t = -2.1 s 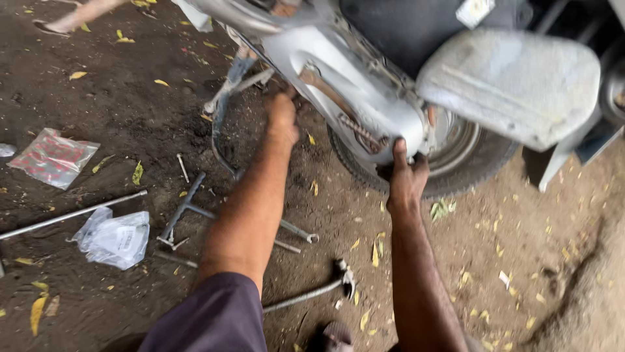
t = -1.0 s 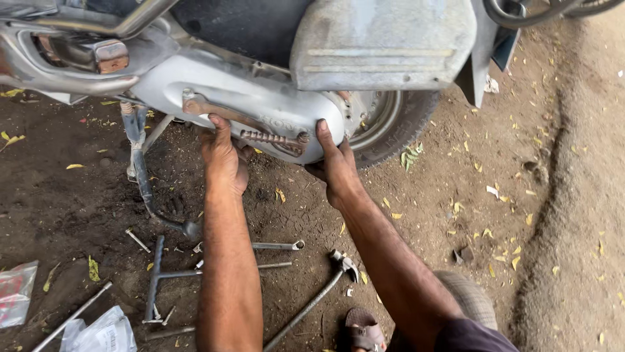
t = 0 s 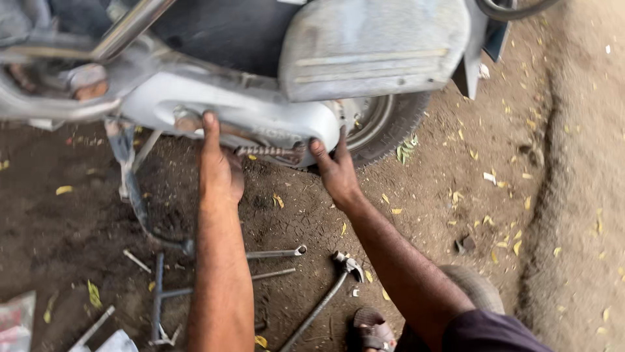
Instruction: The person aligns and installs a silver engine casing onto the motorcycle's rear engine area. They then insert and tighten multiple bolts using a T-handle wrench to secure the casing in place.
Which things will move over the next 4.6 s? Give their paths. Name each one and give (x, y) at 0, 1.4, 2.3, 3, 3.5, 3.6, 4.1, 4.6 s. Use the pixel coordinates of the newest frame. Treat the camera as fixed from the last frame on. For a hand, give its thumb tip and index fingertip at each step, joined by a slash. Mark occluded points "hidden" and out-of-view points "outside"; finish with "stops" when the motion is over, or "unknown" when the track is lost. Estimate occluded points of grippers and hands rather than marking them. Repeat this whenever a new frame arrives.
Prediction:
silver engine casing: (234, 115) (236, 118) (238, 119) (253, 112) (240, 129) (235, 143) (236, 127) (236, 127)
long steel bolt: (137, 261) (137, 261) (137, 261) (137, 261) (137, 261) (137, 261) (137, 261) (116, 230)
left hand: (209, 123)/(217, 113) (218, 121)/(209, 122) (227, 113)/(221, 125) (180, 81)/(216, 107) (151, 101)/(141, 120) (160, 131)/(156, 142) (125, 259)/(113, 263) (120, 241)/(113, 252)
right hand: (315, 145)/(348, 130) (324, 126)/(356, 100) (355, 100)/(376, 98) (419, 135)/(442, 111) (240, 217)/(237, 213) (229, 250)/(224, 247) (193, 289)/(187, 281) (164, 202)/(159, 193)

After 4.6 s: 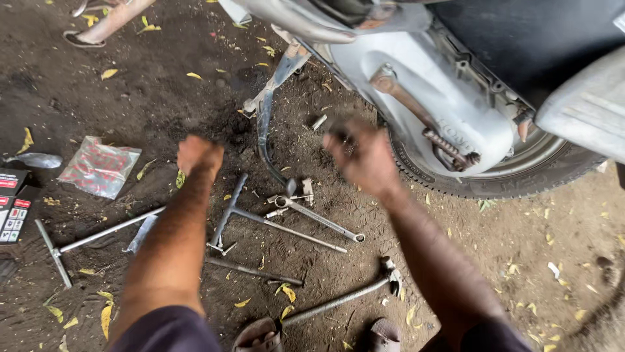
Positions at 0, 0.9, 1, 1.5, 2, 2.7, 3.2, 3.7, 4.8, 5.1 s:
long steel bolt: (236, 140) (270, 38) (280, 39) (313, 82) (276, 61) hidden hidden hidden hidden hidden
left hand: (219, 146)/(208, 152) (247, 48)/(235, 30) (251, 50)/(240, 32) (302, 66)/(301, 59) outside/(255, 4) outside outside outside (215, 24)/(223, 37) unknown
right hand: (326, 136)/(325, 126) (401, 130)/(433, 79) (402, 132)/(431, 80) (316, 67)/(308, 72) (278, 47)/(278, 46) (275, 39)/(273, 39) (297, 29)/(283, 25) (296, 33)/(283, 28) (302, 49)/(292, 54) (319, 177)/(317, 178)

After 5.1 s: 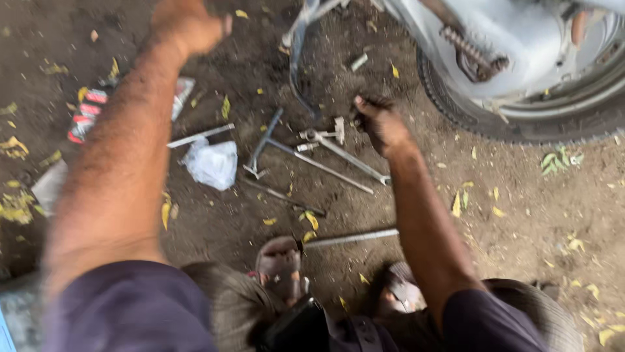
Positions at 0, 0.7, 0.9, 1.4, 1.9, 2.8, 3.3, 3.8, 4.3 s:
steel bolt: hidden hidden hidden hidden hidden (235, 147) (272, 123) (360, 68) hidden
right hand: (353, 99)/(352, 101) (278, 168)/(268, 157) (293, 157)/(291, 149) (352, 74)/(348, 74) outside outside outside (361, 86)/(355, 71) outside

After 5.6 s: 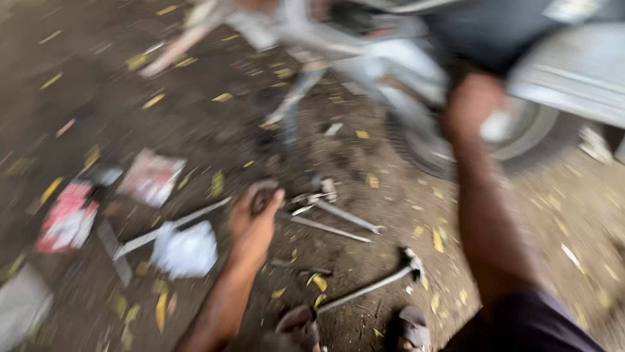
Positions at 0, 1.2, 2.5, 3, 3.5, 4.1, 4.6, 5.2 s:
small metal bracket: (325, 192) (325, 192) (325, 192) (325, 192) (325, 192) (321, 162) (374, 124) (385, 115)
left hand: (280, 196)/(276, 190) (317, 226)/(311, 208) (412, 116)/(406, 111) unknown
right hand: (458, 91)/(471, 82) (316, 222)/(312, 221) (498, 123)/(495, 119) (457, 163)/(446, 169) (334, 200)/(325, 196) (346, 169)/(344, 163) (391, 136)/(387, 130) (411, 130)/(409, 121)

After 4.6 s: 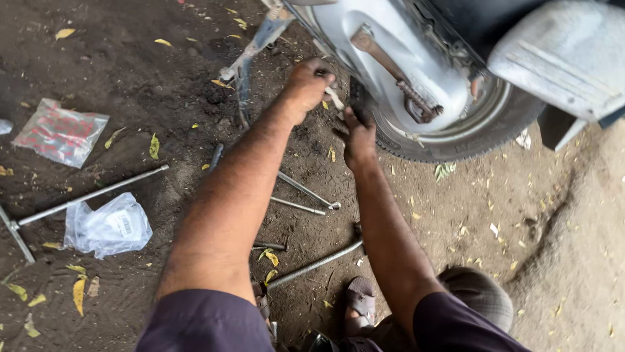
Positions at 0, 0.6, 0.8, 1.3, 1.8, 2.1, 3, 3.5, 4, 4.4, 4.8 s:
small metal bracket: (334, 97) (346, 88) (343, 90) (349, 66) (347, 68) (346, 60) (344, 61) hidden hidden hidden hidden
left hand: (333, 79)/(335, 74) (332, 52)/(330, 43) (328, 49)/(329, 41) (331, 65)/(329, 56) (331, 60)/(332, 54) (331, 57)/(331, 51) (333, 46)/(333, 42) (251, 14)/(238, 11) unknown
right hand: (348, 113)/(346, 106) (368, 108)/(368, 99) (367, 107)/(364, 99) (370, 95)/(368, 91) (370, 91)/(368, 89) (370, 89)/(372, 83) (364, 87)/(363, 87) (322, 107)/(317, 114) (249, 186)/(243, 178) (250, 186)/(250, 179) (218, 231)/(219, 229)

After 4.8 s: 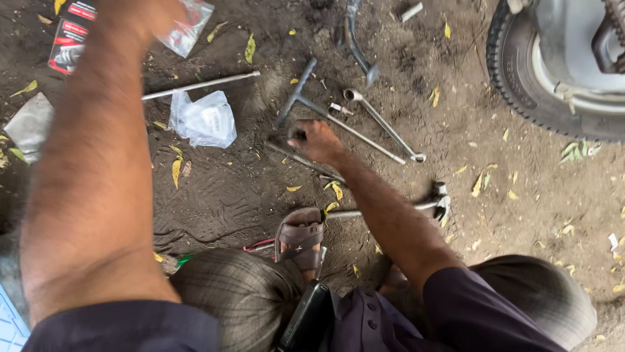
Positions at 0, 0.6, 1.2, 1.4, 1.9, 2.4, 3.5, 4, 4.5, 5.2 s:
long silver T-handle wrench: (186, 88) (190, 76) (153, 76) (153, 76) (153, 76) (153, 76) (167, 61) outside (584, 56) outside
left hand: (192, 56)/(194, 29) (208, 105)/(207, 95) (247, 61)/(235, 57) (249, 52)/(242, 47) (251, 40)/(243, 25) (251, 43)/(243, 30) (160, 71)/(157, 62) outside (431, 61)/(406, 28) outside/(496, 6)
right hand: (293, 143)/(294, 141) (318, 176)/(312, 168) outside outside outside outside/(418, 21) (346, 128)/(349, 122) (380, 93)/(373, 81) outside/(464, 13) outside

